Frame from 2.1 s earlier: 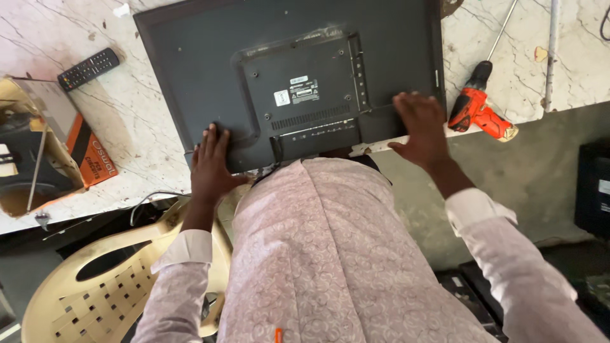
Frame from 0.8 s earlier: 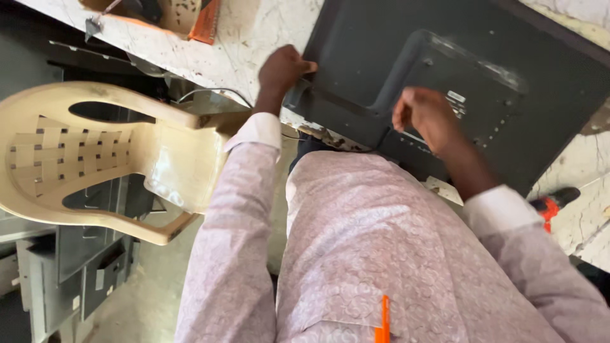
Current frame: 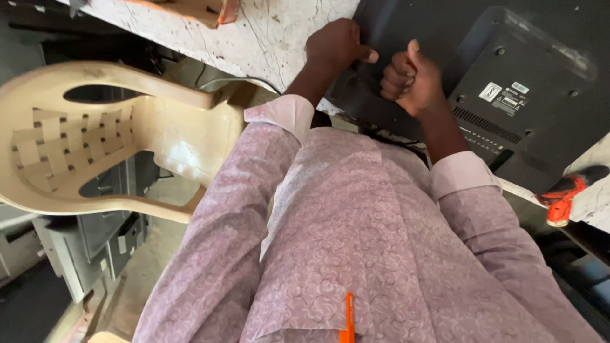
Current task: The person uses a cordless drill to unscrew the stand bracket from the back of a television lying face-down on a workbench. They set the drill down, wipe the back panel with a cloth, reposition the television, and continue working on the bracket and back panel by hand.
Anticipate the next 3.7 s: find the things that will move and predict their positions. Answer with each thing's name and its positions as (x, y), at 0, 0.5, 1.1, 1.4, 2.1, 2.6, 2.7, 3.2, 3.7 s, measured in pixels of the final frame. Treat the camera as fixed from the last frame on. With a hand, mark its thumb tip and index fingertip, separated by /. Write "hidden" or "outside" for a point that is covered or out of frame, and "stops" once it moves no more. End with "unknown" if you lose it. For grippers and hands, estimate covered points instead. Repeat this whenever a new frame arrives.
black flat-screen television: (515, 84) (519, 84) (517, 79) (513, 81) (504, 75) (496, 76) (496, 76) (530, 66) (546, 68)
left hand: (373, 59)/(351, 48) (374, 61)/(353, 51) (374, 59)/(353, 45) (371, 59)/(349, 47) (353, 115)/(368, 73) (345, 104)/(362, 77) (346, 106)/(362, 79) (369, 87)/(366, 36) (357, 11)/(342, 30)
right hand: (417, 37)/(413, 74) (433, 33)/(412, 76) (434, 32)/(408, 77) (463, 42)/(429, 83) (496, 167)/(524, 147) (504, 169)/(517, 148) (504, 169)/(518, 148) (502, 144)/(540, 120) (362, 93)/(379, 38)

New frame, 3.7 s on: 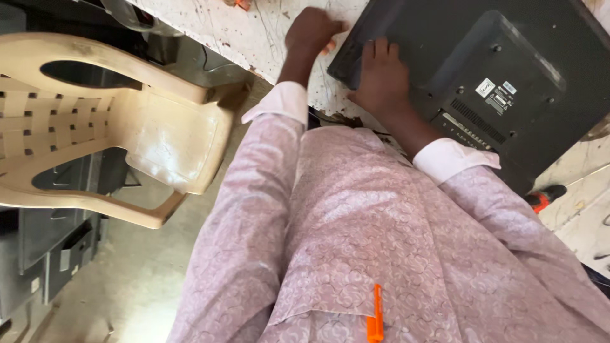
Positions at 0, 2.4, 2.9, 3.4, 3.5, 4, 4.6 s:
black flat-screen television: (503, 82) (501, 84) (499, 88) (498, 89) (499, 91) (492, 94) (481, 95)
right hand: (350, 97)/(368, 47) (373, 120)/(398, 75) (372, 105)/(386, 77) (369, 106)/(384, 76) (368, 109)/(386, 76) (384, 112)/(401, 88) (386, 131)/(412, 103)

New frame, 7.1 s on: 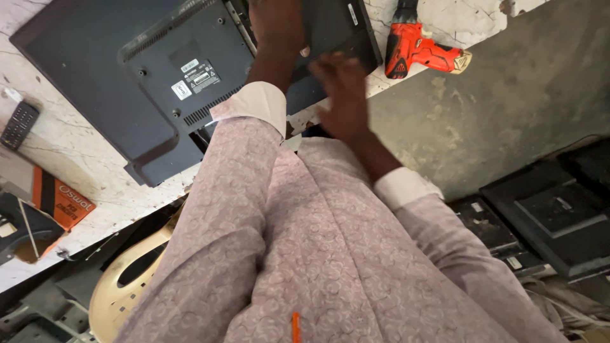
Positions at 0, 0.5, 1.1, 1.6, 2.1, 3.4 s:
black flat-screen television: (191, 63) (192, 65) (191, 60) (194, 51) stops
right hand: (317, 108)/(315, 65) (342, 71)/(345, 39) (364, 87)/(357, 42) (288, 51)/(286, 30) (244, 54)/(261, 32) (244, 44)/(252, 34)

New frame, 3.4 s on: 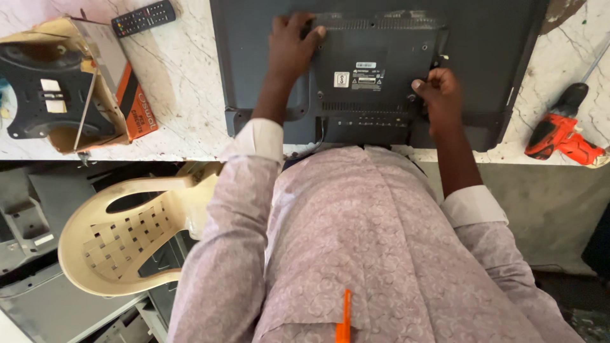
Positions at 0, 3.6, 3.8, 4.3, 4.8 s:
black flat-screen television: (366, 57) (288, 94) (294, 97) (323, 80) (325, 83)
left hand: (325, 27)/(309, 5) (284, 56)/(288, 59) (291, 72)/(291, 73) (292, 109)/(287, 91) (286, 118)/(287, 94)
right hand: (411, 77)/(423, 73) (261, 159)/(268, 139) (288, 156)/(314, 150) (326, 144)/(324, 148) (332, 138)/(325, 148)

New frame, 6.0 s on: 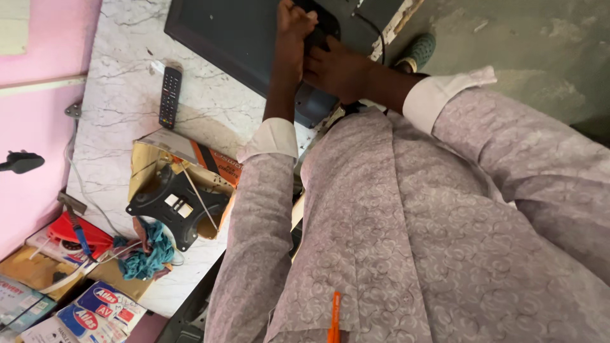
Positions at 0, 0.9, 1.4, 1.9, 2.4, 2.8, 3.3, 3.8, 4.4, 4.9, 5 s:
black flat-screen television: (272, 11) outside outside outside outside outside outside outside outside stops
left hand: (313, 13)/(302, 1) (315, 13)/outside (316, 23)/(297, 4) (308, 19)/outside (299, 12)/(282, 4) (297, 11)/(281, 0) (284, 6)/(274, 6) outside outside outside outside
right hand: (339, 91)/(307, 74) (334, 97)/(301, 78) (332, 97)/(307, 80) (358, 26)/(375, 30) (354, 0)/outside (345, 21)/(361, 11) (393, 14)/(404, 5) outside outside outside outside

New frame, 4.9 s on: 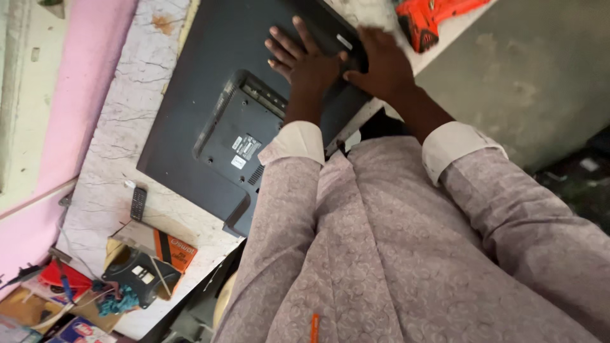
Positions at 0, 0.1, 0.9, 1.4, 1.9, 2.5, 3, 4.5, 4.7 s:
left hand: (348, 50)/(293, 14) (349, 52)/(294, 17) (353, 47)/(307, 27) (354, 51)/(308, 28) (367, 99)/(324, 57) (356, 117)/(339, 88) (352, 120)/(334, 86) (354, 116)/(342, 89) (355, 113)/(342, 88)
right hand: (345, 79)/(363, 31) (345, 77)/(358, 33) (346, 54)/(371, 46) (358, 44)/(365, 45) (353, 42)/(363, 41) (341, 60)/(372, 50) (336, 59)/(361, 48) (342, 68)/(326, 6) (343, 69)/(326, 5)

